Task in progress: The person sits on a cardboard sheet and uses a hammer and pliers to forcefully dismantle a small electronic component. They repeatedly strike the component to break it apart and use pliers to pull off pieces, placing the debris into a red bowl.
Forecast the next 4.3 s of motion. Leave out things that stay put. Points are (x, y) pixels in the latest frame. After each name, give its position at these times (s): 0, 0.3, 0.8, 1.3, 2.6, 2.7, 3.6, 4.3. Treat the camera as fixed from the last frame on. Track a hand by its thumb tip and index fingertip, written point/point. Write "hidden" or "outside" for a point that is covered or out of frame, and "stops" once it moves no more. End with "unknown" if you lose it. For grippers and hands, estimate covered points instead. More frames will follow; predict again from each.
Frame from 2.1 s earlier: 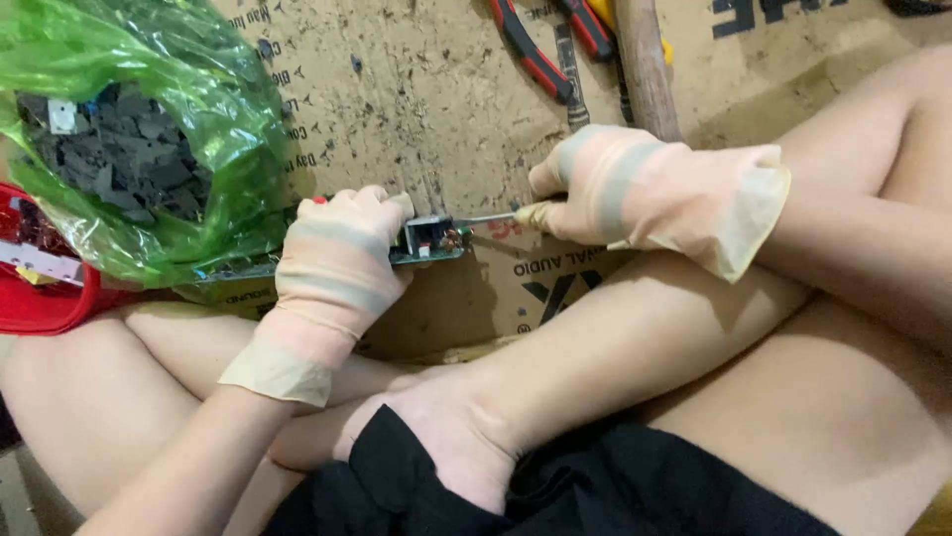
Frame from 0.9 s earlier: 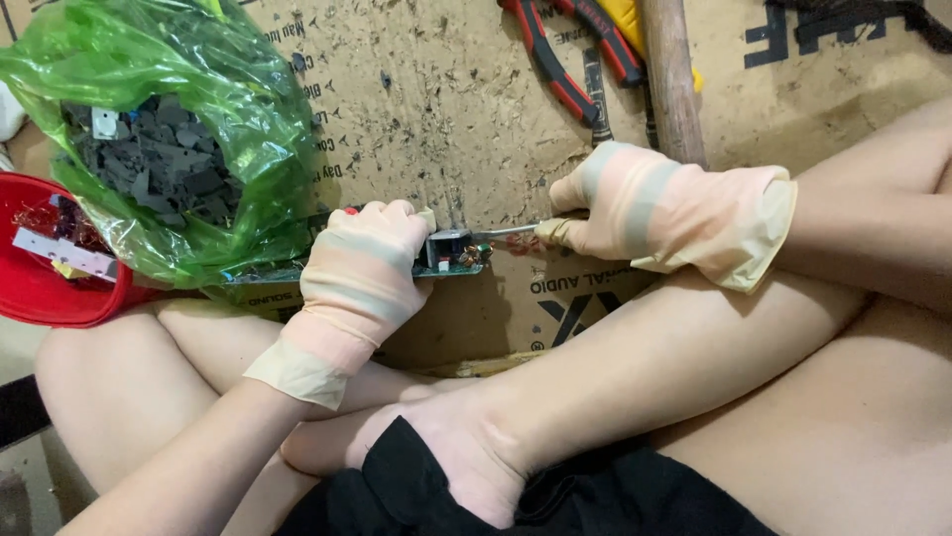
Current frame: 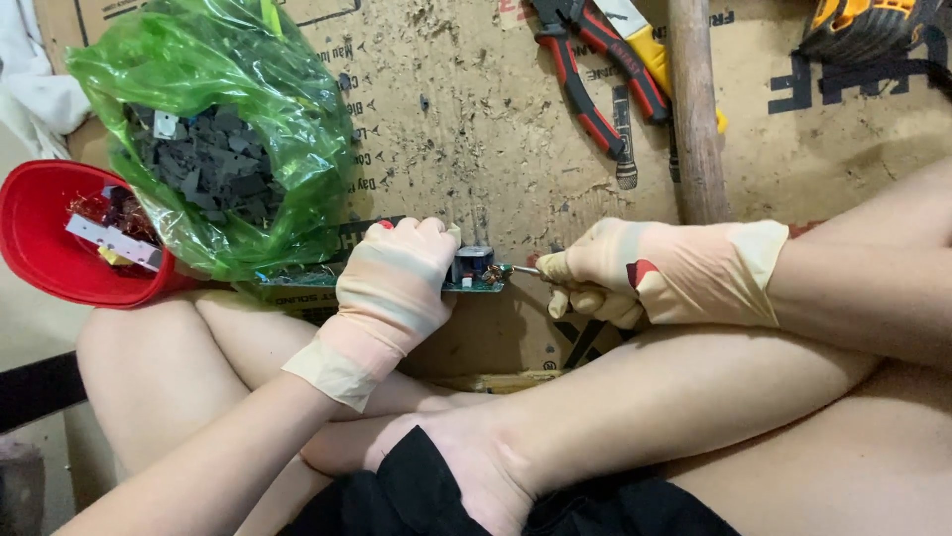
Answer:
long green circuit board: (381, 272) (382, 273) (383, 269) (389, 268) (394, 269) (394, 270) (412, 262) (447, 267)
wooden-handled screwdriver: (553, 272) (558, 279) (542, 281) (539, 285) (550, 288) (551, 289) (613, 257) (571, 256)
left hand: (455, 276)/(440, 252) (454, 281)/(439, 257) (461, 278)/(440, 252) (463, 283)/(444, 249) (469, 286)/(445, 252) (469, 289)/(445, 258) (486, 279)/(466, 250) (510, 284)/(500, 250)
right hand: (544, 276)/(553, 312) (556, 287)/(566, 276) (536, 281)/(540, 313) (522, 278)/(542, 302) (534, 285)/(561, 285) (533, 290)/(555, 304) (625, 273)/(624, 271) (572, 267)/(589, 272)

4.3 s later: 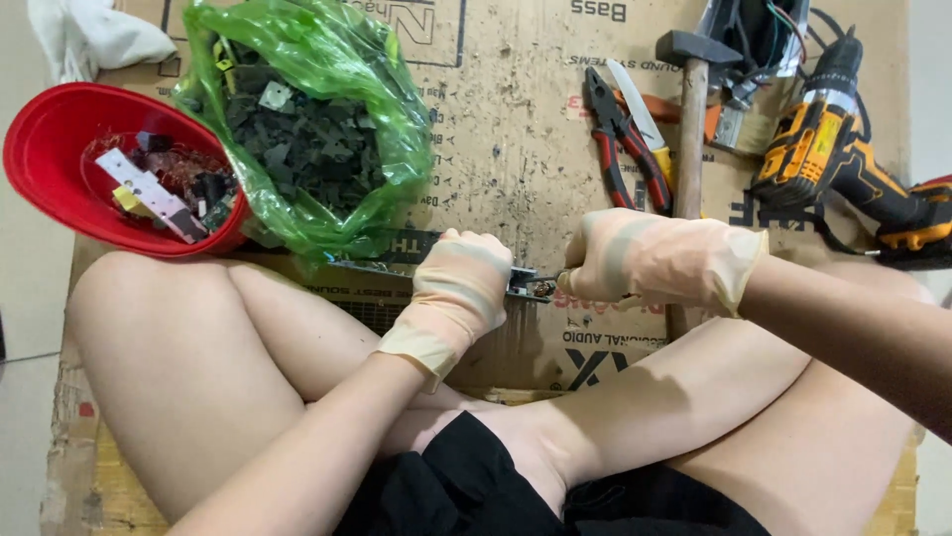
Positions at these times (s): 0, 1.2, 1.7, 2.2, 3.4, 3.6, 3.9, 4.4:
long green circuit board: (431, 275) (434, 254) (460, 257) (449, 249) (478, 223) (476, 216) (472, 210) (486, 201)
wooden-handled screwdriver: (570, 274) hidden (575, 242) (574, 233) (599, 173) (592, 167) (602, 162) (601, 143)
wooden-handled hammer: (690, 164) (690, 164) (690, 164) (732, 150) (772, 180) (754, 187) (758, 184) (716, 337)
left hand: (489, 300)/(482, 269) (518, 269)/(506, 247) (583, 279)/(576, 260) (571, 260)/(561, 232) (589, 208)/(581, 187) (587, 199)/(586, 179) (590, 194)/(596, 171) (597, 177)/(596, 149)
right hand: (575, 280)/(576, 291) (559, 309)/(567, 313) (553, 150)/(574, 134) (758, 213)/(714, 197) (680, 231)/(698, 175) (719, 183)/(698, 203) (708, 151)/(707, 154) (684, 349)/(702, 344)

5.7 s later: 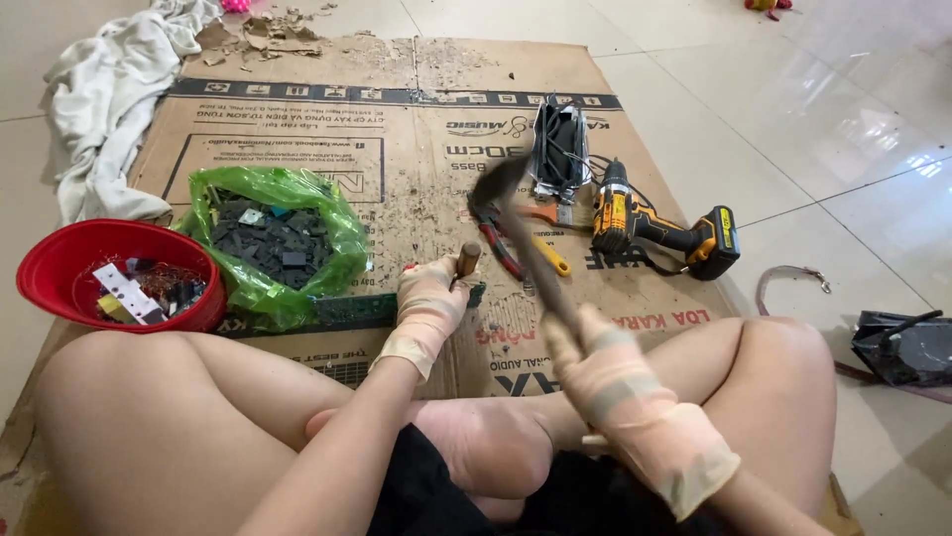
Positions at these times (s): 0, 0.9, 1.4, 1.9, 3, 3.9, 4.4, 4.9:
wooden-handled screwdriver: (466, 264) (468, 255) (456, 250) (449, 253) (450, 261) (441, 259) (440, 261) (450, 267)
wooden-handled hammer: (553, 298) (549, 296) (580, 284) (540, 301) (535, 296) (545, 299) (548, 252) (588, 242)
left hand: (462, 283)/(460, 275) (471, 274)/(465, 261) (473, 249)/(462, 245) (465, 252)/(451, 251) (466, 270)/(447, 264) (460, 259)/(438, 262) (460, 261)/(437, 265) (469, 280)/(448, 255)
right hand: (539, 323)/(550, 339) (534, 332)/(561, 342) (547, 274)/(551, 289) (520, 317)/(540, 317) (510, 305)/(516, 305) (536, 313)/(524, 303) (533, 266)/(527, 260) (561, 238)/(580, 240)

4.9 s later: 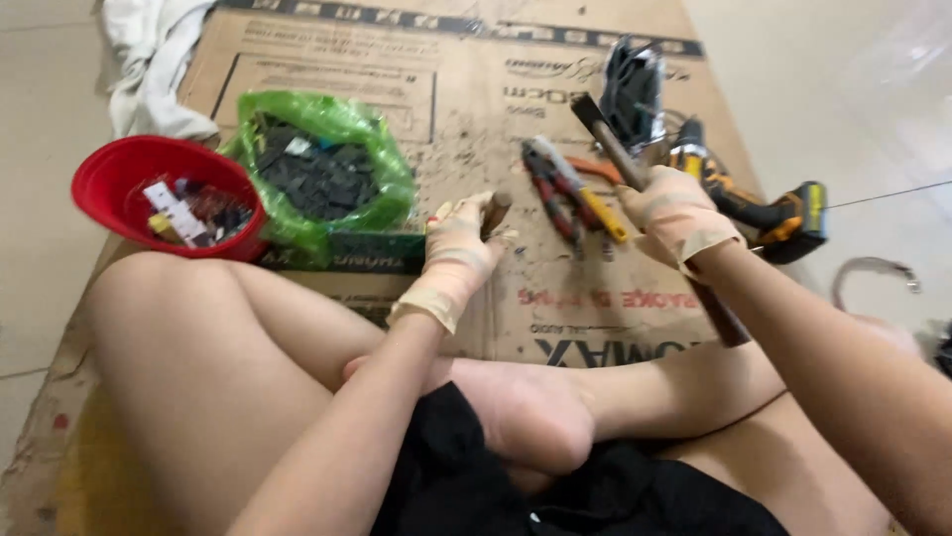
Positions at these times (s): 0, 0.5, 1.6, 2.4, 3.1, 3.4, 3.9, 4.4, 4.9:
long green circuit board: (412, 246) (414, 251) (388, 250) (395, 257) (392, 243) (397, 238) (393, 247) (344, 247) (324, 257)
wooden-handled screwdriver: (494, 216) (473, 205) (417, 197) (476, 210) (465, 198) (468, 195) (468, 205) (419, 207) (393, 206)
wooden-handled hammer: (652, 201) (587, 202) (587, 202) (600, 227) (712, 233) (674, 277) (608, 291) (545, 278) (592, 235)
left hand: (514, 231)/(493, 203) (439, 271)/(437, 234) (434, 260)/(428, 243) (483, 232)/(474, 210) (468, 224)/(461, 213) (474, 213)/(465, 208) (469, 212)/(449, 190) (437, 222)/(417, 214) (409, 216)/(394, 220)
right hand: (621, 194)/(641, 198) (442, 185)/(454, 194) (413, 164)/(419, 189) (608, 252)/(615, 267) (729, 184)/(675, 216) (678, 208)/(635, 256) (549, 238)/(536, 290) (516, 230)/(509, 275) (567, 188)/(558, 231)

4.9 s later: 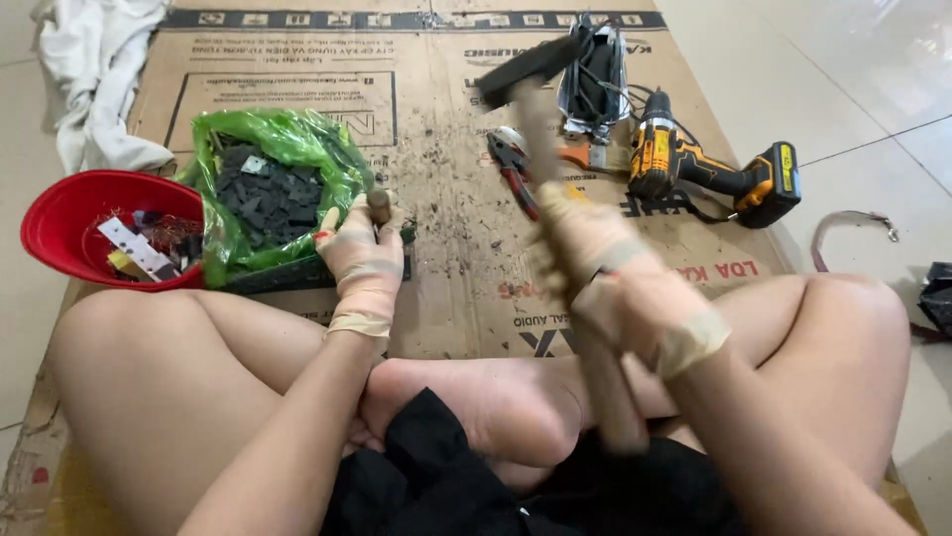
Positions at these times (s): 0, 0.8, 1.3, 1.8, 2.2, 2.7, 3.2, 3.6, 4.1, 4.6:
long green circuit board: (315, 268) (329, 287) (347, 299) (365, 311) (367, 313) (371, 298) (369, 302) (379, 302) stops
wooden-handled hammer: (565, 231) (546, 217) stops
left hand: (395, 219)/(381, 224) (378, 262)/(372, 241) (410, 293)/(407, 271) (386, 291)/(389, 282) (337, 280)/(351, 269) (340, 262)/(365, 271) (410, 329)/(408, 296) (416, 324)/(415, 296) (416, 305)/(417, 282) (409, 297)/(415, 281)
right hand: (537, 185)/(536, 226) (346, 198)/(363, 228) (377, 258)/(395, 295) (391, 243)/(394, 284) (401, 208)/(410, 256) (322, 307)/(326, 348) (470, 200)/(468, 244) (460, 195)/(457, 237) (367, 248)/(365, 279) (402, 244)/(401, 268)

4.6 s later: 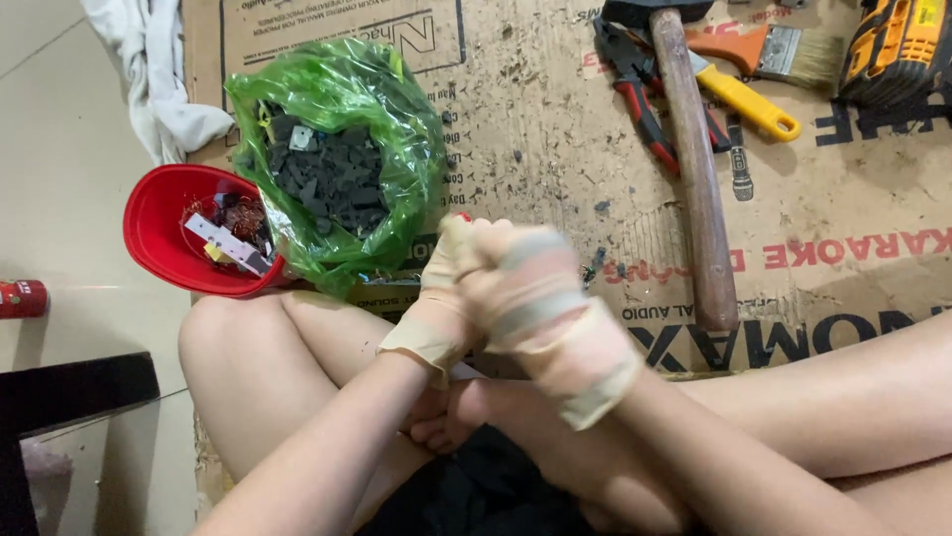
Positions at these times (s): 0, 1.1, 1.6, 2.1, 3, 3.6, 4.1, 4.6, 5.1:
long green circuit board: (473, 277) (490, 264) (566, 281) (571, 297) (543, 287) (537, 281) (533, 266) (527, 278) (526, 296)
wooden-handled hammer: (692, 152) (692, 152) (795, 153) (801, 159) (737, 132) (911, 64) stops
red and black pliers: (649, 92) (649, 92) (649, 92) (649, 92) (649, 92) (649, 92) (700, 99) (829, 268) (809, 323)
left hand: (503, 259)/(507, 239) (535, 263)/(549, 225) (647, 314)/(659, 243) (628, 321)/(666, 259) (586, 291)/(595, 238) (581, 299)/(586, 237) (593, 292)/(589, 233) (568, 287)/(575, 235) (585, 300)/(584, 256)
right hand: (467, 229)/(476, 250) (781, 165)/(792, 147) (860, 184)/(863, 157) (848, 184)/(851, 158) (736, 108)/(781, 79) (684, 103)/(740, 74) (718, 119)/(705, 133) (927, 348)/(849, 285) (939, 388)/(871, 329)

